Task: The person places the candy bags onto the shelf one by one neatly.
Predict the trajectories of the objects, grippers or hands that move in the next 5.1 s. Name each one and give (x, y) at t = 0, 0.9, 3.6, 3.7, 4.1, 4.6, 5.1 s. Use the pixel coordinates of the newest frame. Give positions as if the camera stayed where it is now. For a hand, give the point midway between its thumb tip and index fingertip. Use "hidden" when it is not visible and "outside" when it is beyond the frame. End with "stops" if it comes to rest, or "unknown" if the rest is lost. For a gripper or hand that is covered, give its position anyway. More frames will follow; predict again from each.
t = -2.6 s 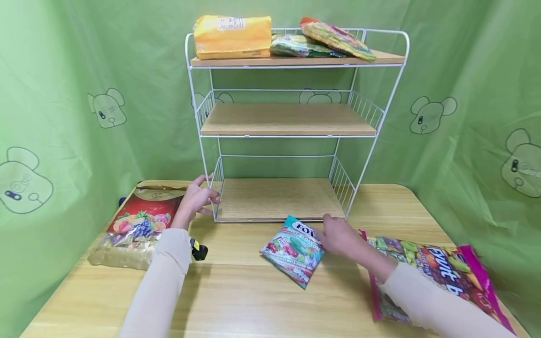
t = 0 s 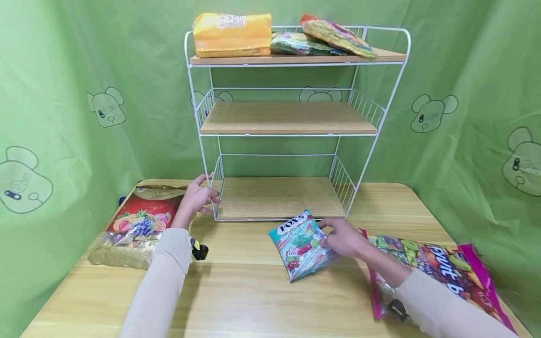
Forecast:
teal Fox's candy bag: (303, 245) (315, 213) (369, 38) (368, 38) (372, 39) (369, 34) (362, 30)
right hand: (331, 233) (345, 201) (404, 47) (405, 47) (401, 52) (401, 42) (392, 37)

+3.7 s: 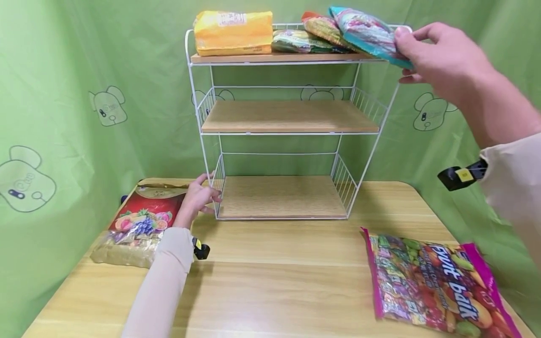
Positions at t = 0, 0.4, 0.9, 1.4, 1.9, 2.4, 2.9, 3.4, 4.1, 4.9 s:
teal Fox's candy bag: (370, 36) (374, 37) (371, 32) (364, 28) (364, 29) (357, 27) (353, 27) (370, 32) stops
right hand: (407, 44) (404, 49) (404, 39) (394, 35) (394, 37) (386, 44) (387, 51) (405, 37) (409, 112) (371, 177)

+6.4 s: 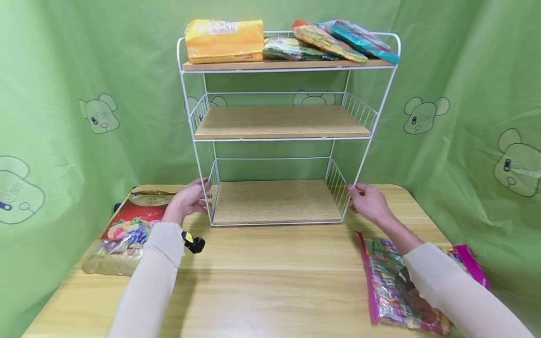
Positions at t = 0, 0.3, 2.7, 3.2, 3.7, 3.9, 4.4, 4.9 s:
large magenta fruit candy bag: (408, 287) (408, 287) (390, 273) (334, 267) (293, 268) stops
right hand: (360, 188) (360, 189) (396, 250) (346, 244) (305, 242) (304, 241) (337, 249) (340, 256)

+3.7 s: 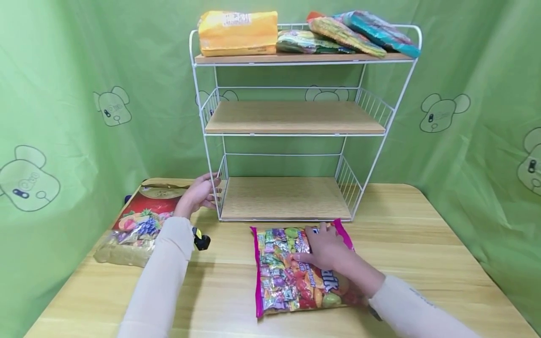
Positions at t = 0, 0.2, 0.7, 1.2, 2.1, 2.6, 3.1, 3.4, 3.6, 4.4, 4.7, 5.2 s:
right hand: (314, 240) (313, 239) (347, 248) (349, 255) (334, 241) (310, 231) (325, 228) (337, 244) (338, 252) (332, 251) (331, 257) (324, 251)

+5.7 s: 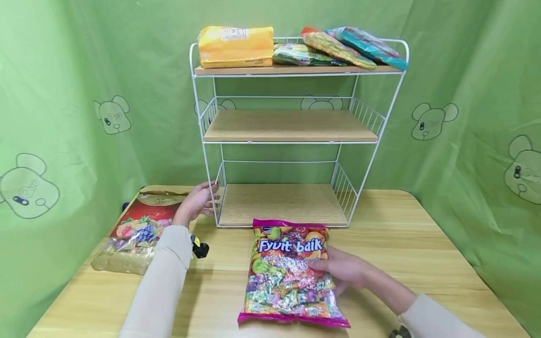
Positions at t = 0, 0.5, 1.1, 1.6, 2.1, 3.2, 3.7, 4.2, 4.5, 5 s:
large magenta fruit candy bag: (292, 271) (291, 267) (296, 257) (300, 239) (302, 209) (289, 132) (283, 127) (278, 123) (268, 121) (265, 122)
right hand: (322, 253) (326, 244) (331, 226) (332, 207) (337, 169) (335, 93) unknown

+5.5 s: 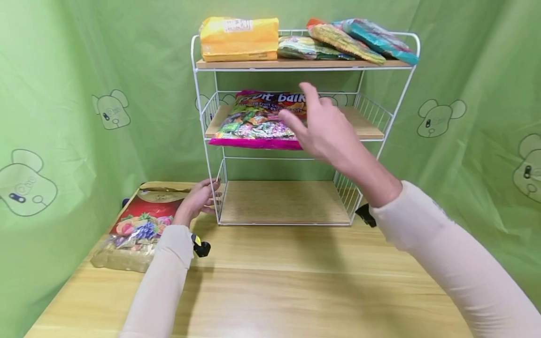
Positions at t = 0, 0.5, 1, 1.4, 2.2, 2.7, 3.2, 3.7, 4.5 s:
large magenta fruit candy bag: (265, 119) (266, 120) (258, 118) (250, 116) stops
right hand: (305, 97) (295, 133) (289, 127) (279, 124) (298, 118) (342, 140) (350, 203) (385, 193) (363, 189)

